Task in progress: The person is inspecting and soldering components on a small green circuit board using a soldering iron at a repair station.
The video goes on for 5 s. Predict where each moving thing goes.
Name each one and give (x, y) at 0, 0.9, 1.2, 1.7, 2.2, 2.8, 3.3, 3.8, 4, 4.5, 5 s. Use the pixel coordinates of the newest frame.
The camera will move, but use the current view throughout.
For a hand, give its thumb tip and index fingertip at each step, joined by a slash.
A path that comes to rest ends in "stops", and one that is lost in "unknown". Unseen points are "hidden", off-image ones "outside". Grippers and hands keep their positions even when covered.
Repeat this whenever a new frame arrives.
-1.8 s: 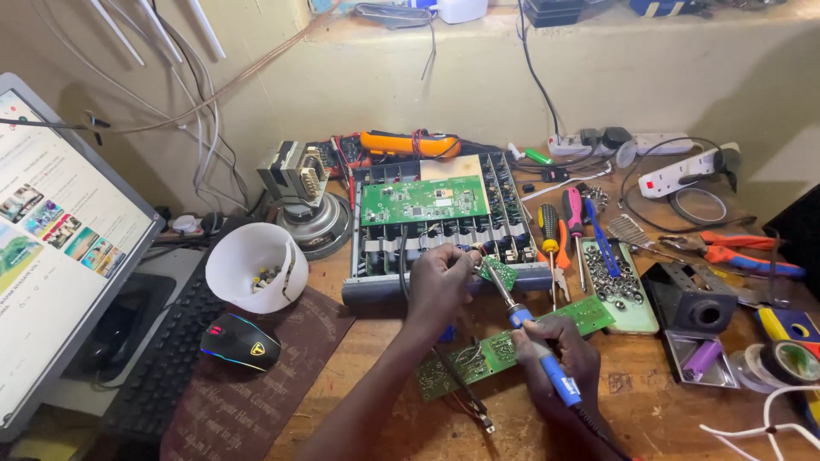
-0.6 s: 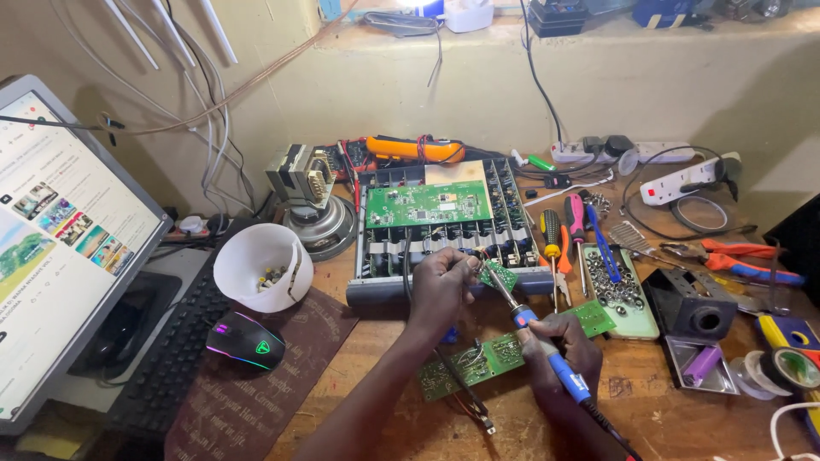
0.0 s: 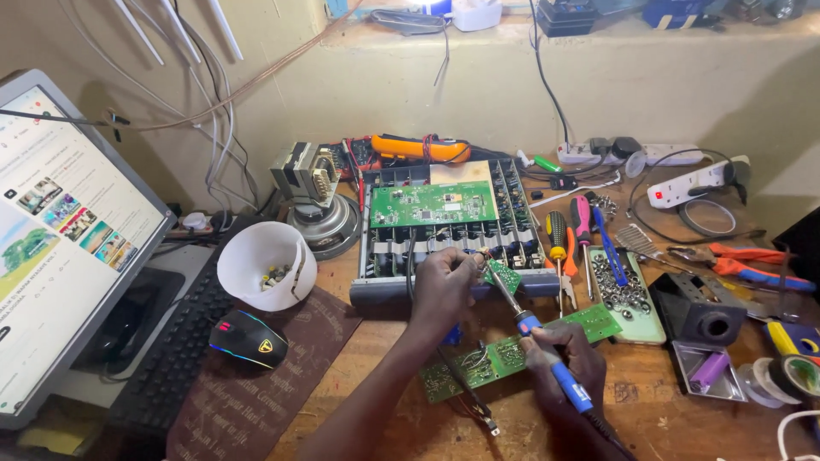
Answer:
blue soldering iron: (546, 351) (532, 353) (533, 352) (547, 343) (574, 324) (551, 342) (531, 350) (538, 348) (522, 353) (536, 351) (551, 349)
right hand: (526, 344)/(536, 343) (516, 345)/(521, 349) (515, 344)/(522, 350) (523, 337)/(529, 342) (560, 307)/(562, 313) (535, 330)/(538, 337) (511, 343)/(518, 340) (519, 337)/(525, 340) (511, 347)/(518, 361) (518, 344)/(524, 345) (532, 347)/(537, 344)

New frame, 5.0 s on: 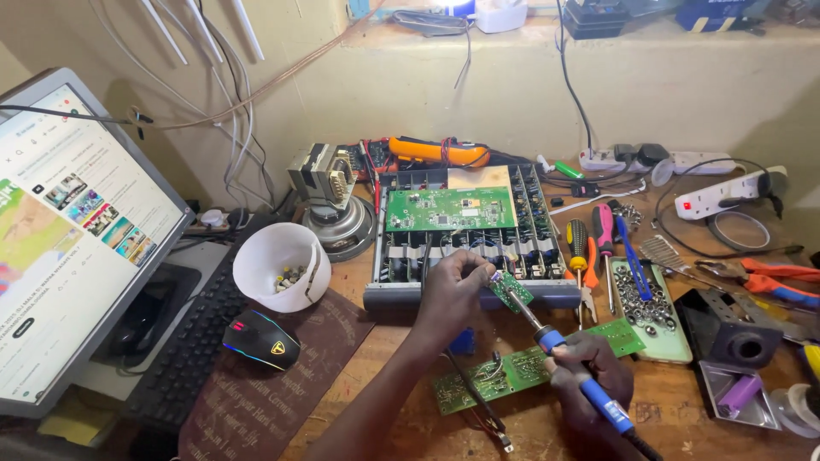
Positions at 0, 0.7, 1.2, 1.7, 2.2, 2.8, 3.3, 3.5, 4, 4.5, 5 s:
blue soldering iron: (573, 366) (571, 348) (547, 351) (554, 354) (596, 341) (571, 263) (578, 323) (570, 318) (565, 330) stops
left hand: (490, 265)/(490, 273) (489, 264)/(487, 276) (487, 268)/(477, 282) (482, 255)/(482, 270) (469, 245)/(468, 256) (508, 272)/(505, 264) (485, 256)/(487, 261) (477, 258)/(480, 264) stops
right hand: (552, 363)/(557, 360) (554, 341)/(557, 339) (527, 345)/(535, 346) (532, 347)/(537, 349) (580, 332)/(590, 327) (534, 275)/(564, 242) (559, 320)/(565, 319) (549, 311)/(556, 307) (547, 327)/(552, 323) (555, 322)/(563, 327) (548, 323)/(551, 320)

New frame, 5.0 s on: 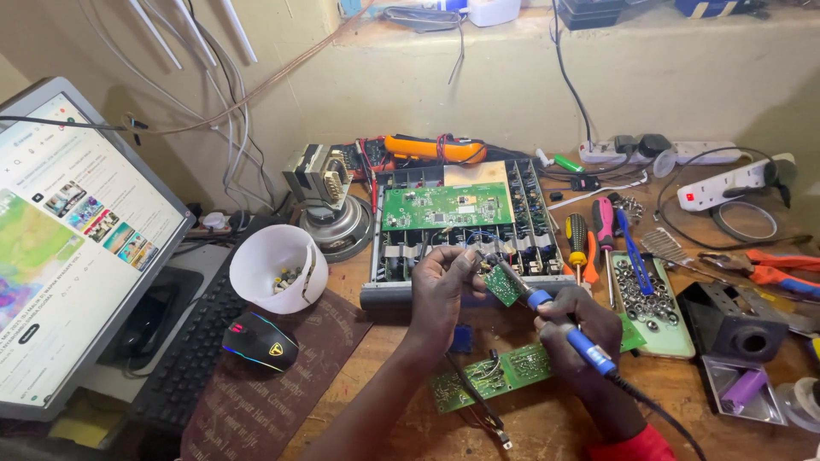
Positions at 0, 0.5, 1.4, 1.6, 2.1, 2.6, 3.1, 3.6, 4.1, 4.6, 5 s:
blue soldering iron: (564, 324) (570, 331) (559, 327) (560, 326) (568, 320) (576, 314) (583, 318) (566, 324) (582, 297) (591, 272) (626, 274)
small green circuit board with wires: (504, 286) (503, 287) (503, 290) (503, 288) (506, 289) (507, 288) (505, 289) (507, 289) (506, 291) (553, 269) (589, 252)
left hand: (472, 253)/(473, 259) (469, 253)/(469, 253) (473, 254)/(472, 261) (474, 254)/(473, 260) (474, 254)/(473, 259) (476, 253)/(475, 256) (483, 261)/(482, 259) (477, 255)/(474, 252) (473, 256)/(467, 246) (453, 248)/(453, 239) (459, 252)/(459, 242)
right hand: (543, 320)/(546, 317) (551, 324)/(559, 330) (541, 323)/(545, 318) (542, 321)/(545, 319) (551, 317)/(550, 311) (557, 309)/(559, 302) (567, 312)/(568, 304) (546, 319)/(550, 312) (557, 292)/(570, 280) (560, 281)/(587, 254) (613, 267)/(614, 250)

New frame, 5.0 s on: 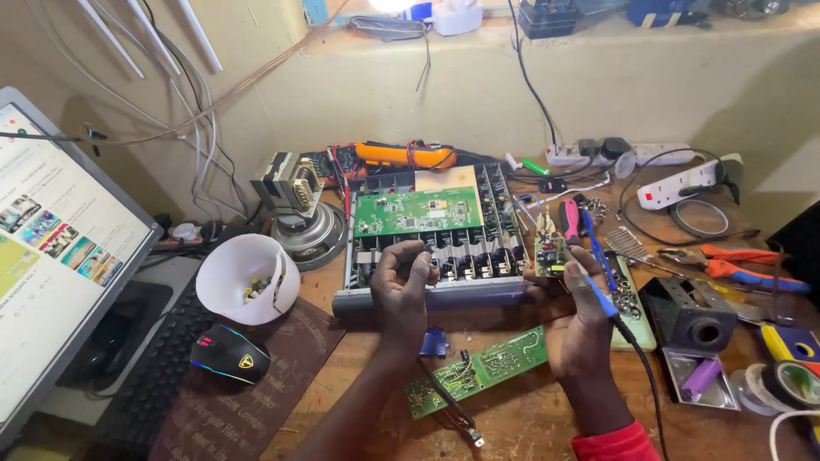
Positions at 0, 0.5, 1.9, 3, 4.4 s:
blue soldering iron: (584, 274) (592, 282) (564, 281) (547, 276) (552, 282)
small green circuit board with wires: (550, 254) (550, 261) (518, 271) (507, 282) (481, 329)
left hand: (424, 256)/(425, 247) (428, 258)/(429, 249) (429, 262)/(430, 254) (450, 266)/(454, 256) (411, 214)/(401, 232)
right hand: (572, 267)/(573, 251) (572, 269)/(574, 250) (512, 298)/(569, 269) (515, 288)/(542, 263) (529, 283)/(548, 267)

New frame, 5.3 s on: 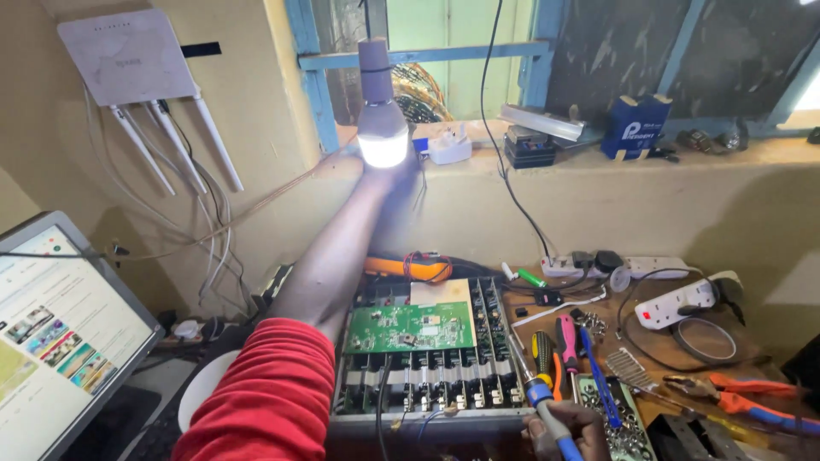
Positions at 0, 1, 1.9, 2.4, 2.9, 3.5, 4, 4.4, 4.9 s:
blue soldering iron: (551, 420) (553, 421) (481, 380) (483, 380) (488, 384) (488, 382) (486, 392) (467, 397) (459, 419)
blue plastic case: (420, 146) (467, 314) (418, 398) (420, 393) (415, 400) (418, 402) (416, 403) (402, 397) (398, 398)
small green circuit board with black components: hidden (466, 312) (435, 409) (431, 401) (427, 400) (427, 399) (419, 394) (413, 390) (408, 397)
left hand: (404, 147)/(403, 135) (454, 320)/(450, 323) (420, 415)/(409, 385) (431, 418)/(417, 386) (424, 407)/(420, 383) (428, 423)/(423, 384) (404, 394)/(421, 378) (415, 410)/(413, 374) (416, 418)/(410, 376)
right hand: (531, 420)/(548, 407) (534, 420)/(541, 399) (462, 391)/(476, 368) (461, 391)/(478, 369) (465, 402)/(483, 375) (468, 397)/(485, 372) (463, 396)/(480, 379) (443, 413)/(460, 388) (429, 426)/(449, 415)

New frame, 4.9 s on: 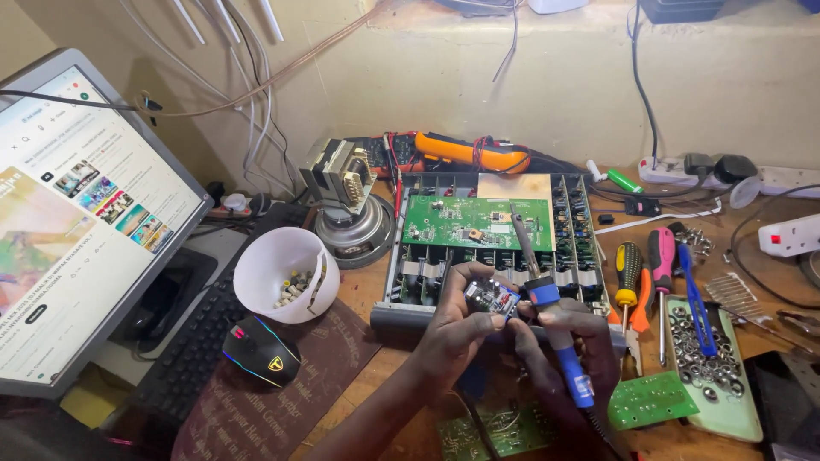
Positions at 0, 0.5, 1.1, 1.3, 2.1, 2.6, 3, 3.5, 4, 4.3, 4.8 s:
blue soldering iron: (556, 329) (564, 332) (570, 321) (578, 317) (574, 319) (569, 321) (570, 317) (615, 294) (627, 295) (616, 294) (618, 285)
blue plastic case: (493, 300) (493, 304) (497, 305) (503, 299) (506, 297) (506, 293) (495, 283) (453, 270) (492, 262) (489, 251) hidden
small green circuit board with black components: (491, 297) (494, 302) (498, 304) (505, 298) (507, 296) (505, 295) (498, 302) (548, 274) (559, 273) (548, 281) (506, 270)
left hand: (499, 320)/(489, 273) (500, 329)/(495, 279) (503, 336)/(495, 275) (498, 321)/(507, 266) (490, 318)/(517, 284) (489, 302)/(511, 280) (487, 294)/(499, 284) (438, 267)/(451, 247) (474, 255)/(478, 239) (532, 307)/(532, 250) (507, 285)/(496, 262)
right hand: (515, 331)/(546, 324) (519, 335)/(556, 323) (524, 331)/(564, 309) (534, 323)/(573, 307) (534, 320)/(566, 309) (530, 321)/(558, 314) (531, 327)/(562, 308) (577, 300)/(615, 279) (593, 291)/(625, 279) (582, 292)/(611, 279) (586, 289)/(614, 272)

